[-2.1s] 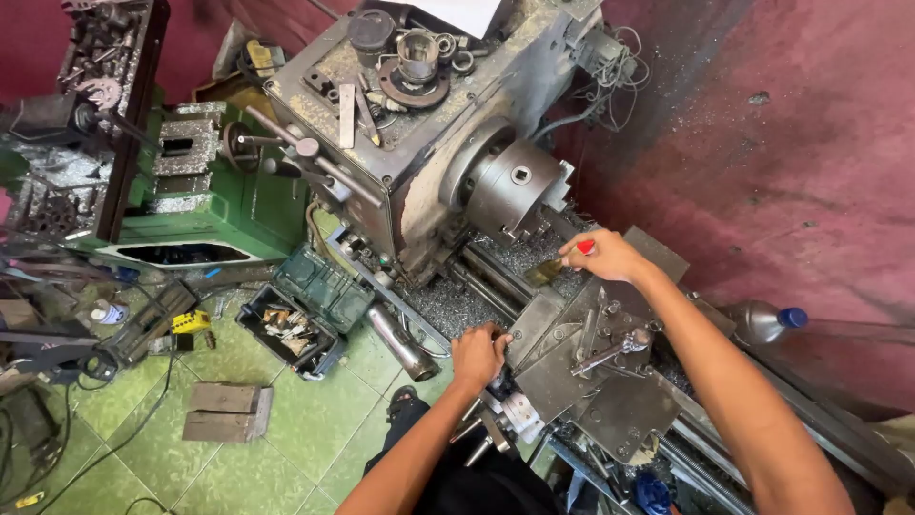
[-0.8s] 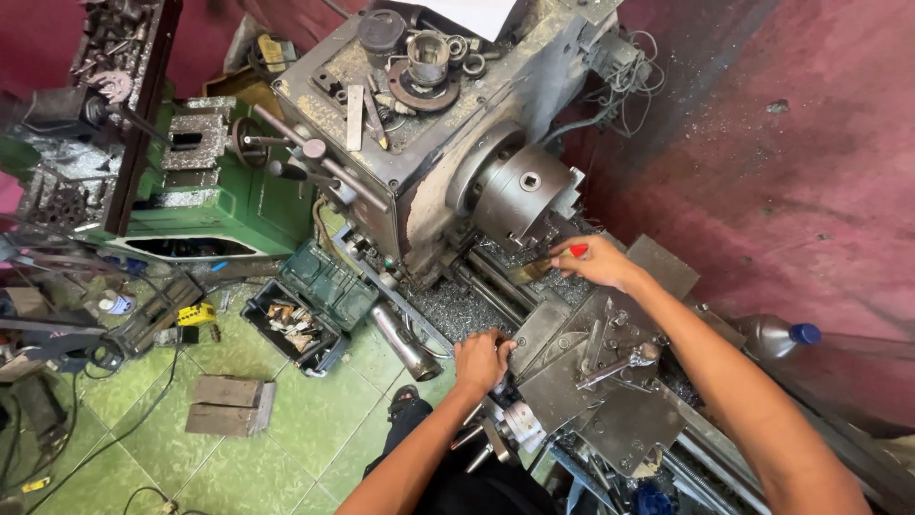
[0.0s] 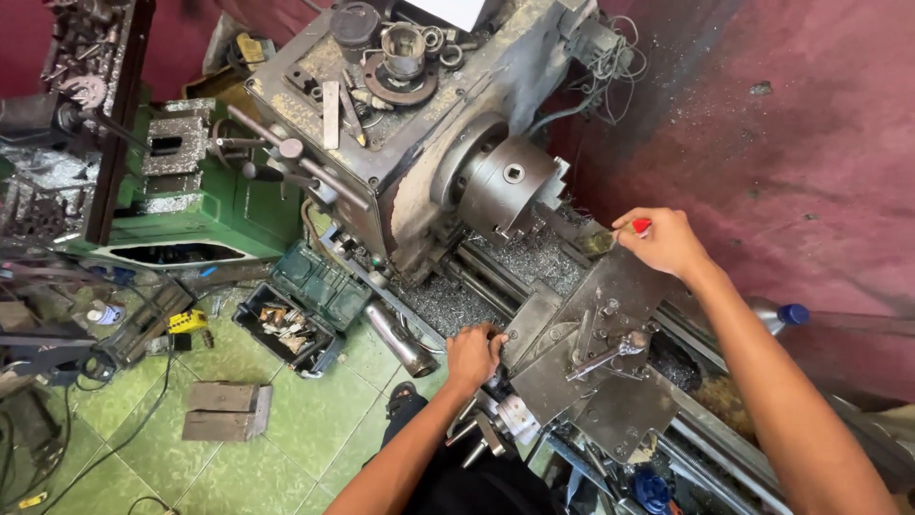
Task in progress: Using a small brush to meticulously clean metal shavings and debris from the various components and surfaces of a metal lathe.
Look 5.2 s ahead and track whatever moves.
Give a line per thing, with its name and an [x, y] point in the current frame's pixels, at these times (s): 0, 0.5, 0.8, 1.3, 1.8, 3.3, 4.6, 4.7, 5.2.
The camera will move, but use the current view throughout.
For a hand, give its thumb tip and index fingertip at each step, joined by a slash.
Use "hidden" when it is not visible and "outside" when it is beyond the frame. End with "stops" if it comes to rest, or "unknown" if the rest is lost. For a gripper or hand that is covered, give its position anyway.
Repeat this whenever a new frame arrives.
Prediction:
small paintbrush with red-tipped handle: [615, 236] [590, 233] [583, 235] [584, 237] [589, 240] [594, 243] [589, 230] stops
left hand: [505, 339]/[497, 339] [505, 339]/[497, 340] [507, 338]/[499, 339] [524, 317]/[525, 303] [537, 314]/[531, 297] [527, 167]/[533, 167] stops
right hand: [620, 241]/[614, 225] [596, 246]/[597, 242] [589, 242]/[587, 236] [587, 249]/[583, 244] [593, 250]/[589, 247] [594, 256]/[594, 251] [590, 243]/[590, 240] [589, 248]/[590, 246] [589, 247]/[593, 248]

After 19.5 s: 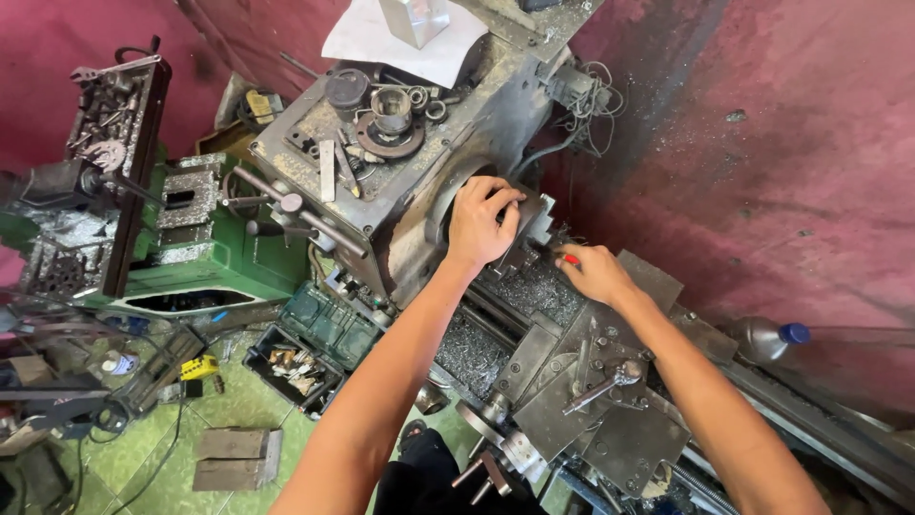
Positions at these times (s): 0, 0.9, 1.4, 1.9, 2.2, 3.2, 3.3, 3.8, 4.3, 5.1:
small paintbrush with red-tipped handle: [559, 256] [577, 250] [596, 257] [601, 262] [591, 258] [578, 259] [578, 261] [565, 264] [557, 270] [577, 261]
right hand: [558, 268]/[553, 258] [580, 250]/[577, 243] [616, 254]/[609, 247] [619, 256]/[612, 253] [608, 256]/[598, 247] [578, 267]/[588, 248] [573, 271]/[580, 250] [558, 278]/[559, 262] [556, 277]/[555, 267] [568, 262]/[572, 257]

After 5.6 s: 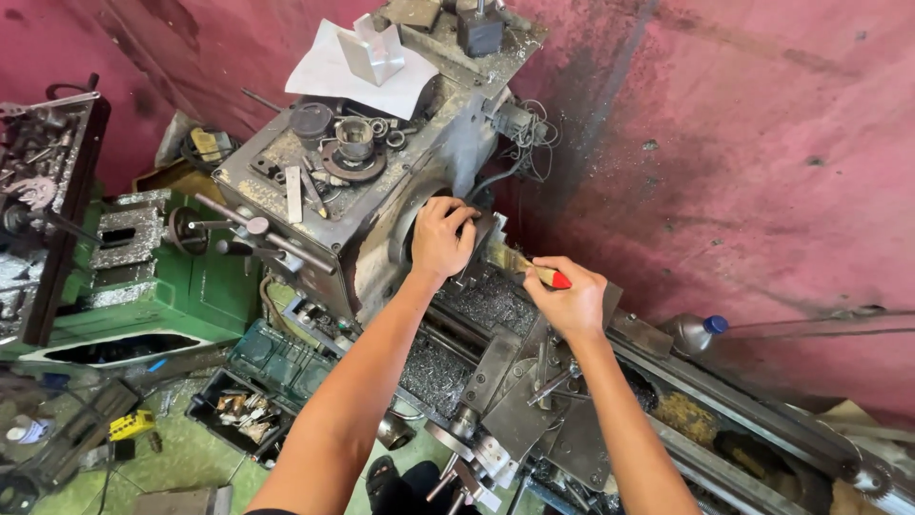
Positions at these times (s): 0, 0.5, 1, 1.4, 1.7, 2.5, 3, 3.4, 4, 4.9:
small paintbrush with red-tipped handle: [529, 267] [524, 271] [519, 274] stops
right hand: [527, 272]/[532, 265] [521, 277]/[525, 266] [521, 280]/[521, 271] [518, 282]/[512, 272] [514, 285]/[507, 274] [517, 284]/[516, 276] stops

